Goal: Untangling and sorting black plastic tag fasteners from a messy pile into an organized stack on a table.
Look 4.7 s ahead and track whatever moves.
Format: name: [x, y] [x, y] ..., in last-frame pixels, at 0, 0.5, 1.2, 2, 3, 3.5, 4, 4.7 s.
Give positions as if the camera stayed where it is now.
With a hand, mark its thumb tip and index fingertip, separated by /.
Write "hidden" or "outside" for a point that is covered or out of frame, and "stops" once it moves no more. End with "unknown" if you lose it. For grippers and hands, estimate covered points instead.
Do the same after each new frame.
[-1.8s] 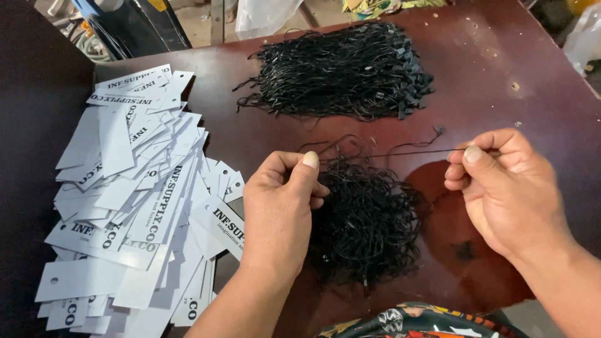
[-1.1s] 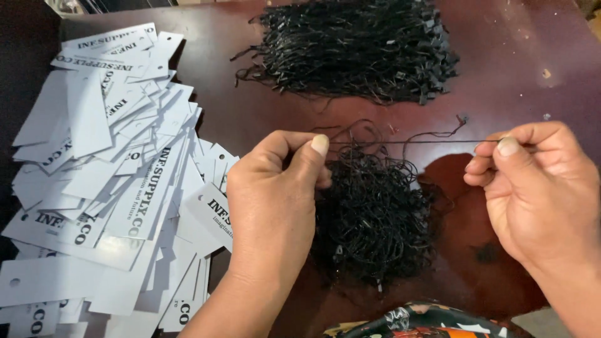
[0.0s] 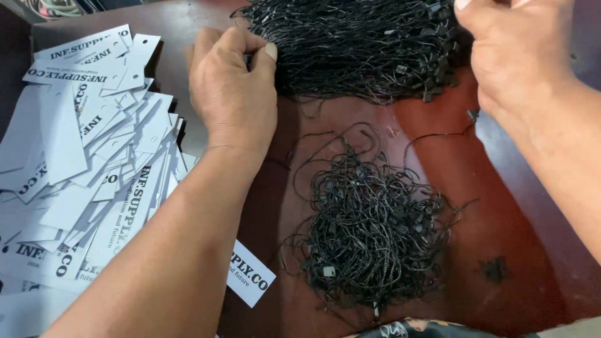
black string tag fastener: hidden hidden [430, 193] [433, 185] [442, 187] [448, 186] [448, 192] [458, 197]
left hand: [266, 48]/[265, 58] [260, 69]/[249, 31] [399, 210]/[387, 199] [398, 208]/[387, 200] [401, 211]/[387, 201] [403, 211]/[389, 201] [402, 211]/[393, 196] [401, 207]/[395, 188]
right hand: [462, 7]/[500, 11] [510, 50]/[510, 24] [455, 192]/[457, 193] [462, 192]/[461, 188] [469, 192]/[461, 178] [470, 193]/[475, 187] [472, 196]/[478, 189] [481, 187]/[478, 177]

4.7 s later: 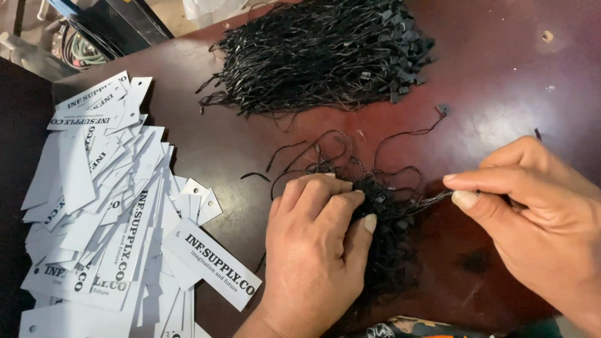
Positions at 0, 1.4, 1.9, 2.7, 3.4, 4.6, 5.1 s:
black string tag fastener: [432, 199] [430, 198] [430, 198] [426, 189] [415, 176] [418, 175] [414, 179]
left hand: [369, 215]/[362, 197] [369, 217]/[360, 204] [369, 216]/[360, 203] [368, 211]/[360, 187] [406, 198]/[408, 203] [401, 190]/[399, 205] [411, 198]/[407, 213]
right hand: [455, 187]/[449, 178] [458, 189]/[453, 187] [448, 191]/[455, 188] [456, 176]/[454, 168] [434, 150]/[445, 149] [427, 170]/[432, 160] [422, 177]/[418, 177]

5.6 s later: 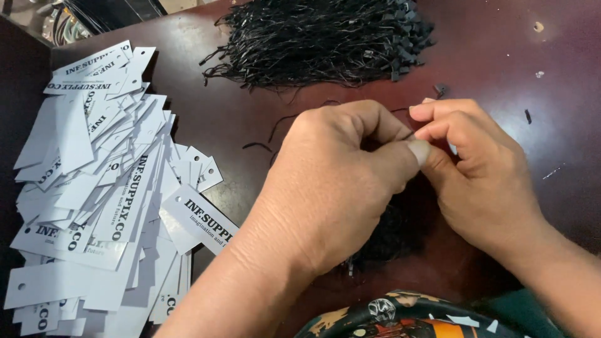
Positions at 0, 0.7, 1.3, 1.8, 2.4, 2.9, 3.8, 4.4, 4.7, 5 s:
black string tag fastener: [413, 137] [411, 120] [376, 109] [363, 132] [353, 146] [356, 146] [340, 29] [334, 30] [333, 29] hidden
left hand: [417, 152]/[398, 177] [406, 133]/[422, 114] [332, 88]/[354, 124] [266, 139]/[274, 155] [256, 141]/[272, 155] [250, 133]/[262, 148] [238, 63]/[246, 69] [235, 57]/[241, 68] [241, 61]/[242, 65] [272, 110]/[265, 107]
right hand: [422, 145]/[419, 144] [420, 149]/[415, 149] [425, 145]/[423, 147] [457, 120]/[455, 122] [450, 124]/[449, 122] [468, 101]/[465, 96] outside outside outside [455, 76]/[444, 66]

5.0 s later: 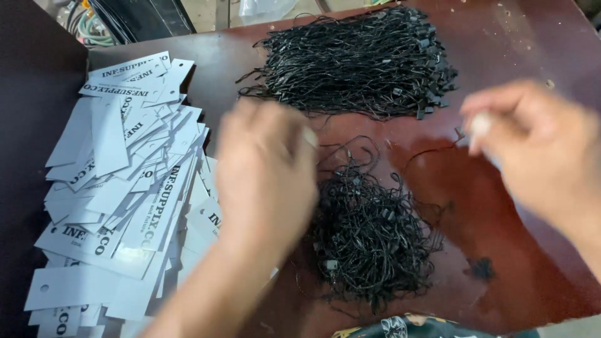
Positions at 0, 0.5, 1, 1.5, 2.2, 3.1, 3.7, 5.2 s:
black string tag fastener: hidden hidden [390, 199] [452, 178] [448, 171] [441, 168] [397, 108] [363, 52]
left hand: [308, 136]/[302, 133] [373, 217]/[365, 213] [372, 217]/[362, 214] [372, 217]/[365, 203] [439, 216]/[441, 152] [426, 227]/[381, 130] [305, 119]/[303, 138] [277, 67]/[282, 77]
right hand: [477, 121]/[467, 111] [424, 222]/[412, 209] [415, 206]/[396, 197] [474, 158]/[464, 140] [480, 160]/[481, 162] [485, 170]/[464, 151] [490, 98]/[472, 82] [444, 38]/[444, 31]

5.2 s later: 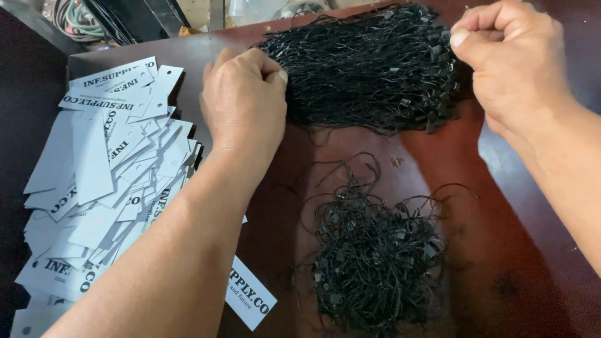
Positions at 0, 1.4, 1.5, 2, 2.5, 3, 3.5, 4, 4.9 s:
black string tag fastener: hidden [411, 242] [425, 232] [438, 229] [443, 240] [450, 235] [462, 198] [455, 214] [427, 208]
left hand: [273, 74]/[279, 84] [379, 242]/[384, 231] [378, 242]/[382, 231] [379, 243]/[383, 229] [386, 245]/[384, 228] [451, 258]/[441, 244] [380, 225]/[383, 210] [412, 235]/[404, 240] [392, 233]/[382, 244]
right hand: [457, 40]/[458, 33] [424, 247]/[422, 239] [440, 236]/[439, 231] [460, 233]/[461, 222] [467, 240]/[484, 245] [467, 224]/[483, 217] [516, 185]/[527, 175] [484, 203]/[491, 196] [456, 218]/[454, 214]

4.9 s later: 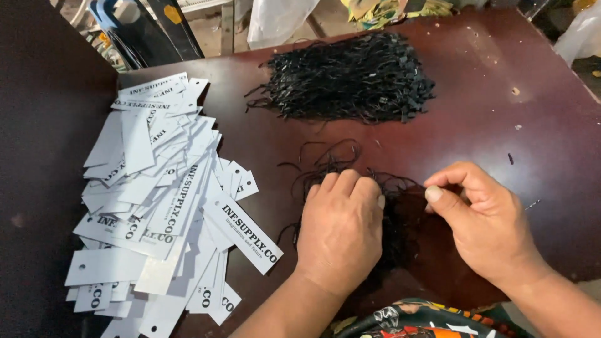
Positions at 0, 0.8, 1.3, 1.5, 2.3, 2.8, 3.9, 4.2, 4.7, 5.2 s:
black string tag fastener: [408, 186] [410, 185] [420, 183] [416, 186] [421, 166] [418, 147] [416, 159] [399, 165] [417, 169] [418, 177]
left hand: [378, 198]/[370, 207] [372, 198]/[367, 205] [389, 202]/[368, 204] [406, 207]/[380, 178] [432, 178]/[413, 144] [379, 179]/[379, 192] [412, 169]/[418, 181] [383, 170]/[390, 181] [408, 193]/[385, 135] [409, 193]/[409, 206]
right hand: [432, 191]/[431, 189] [432, 184]/[431, 183] [444, 174]/[442, 173] [436, 179]/[434, 182] [422, 155]/[424, 151] [452, 122]/[457, 118] [431, 159]/[427, 157] [435, 155]/[433, 153] [428, 161]/[435, 158] [427, 158]/[430, 155]

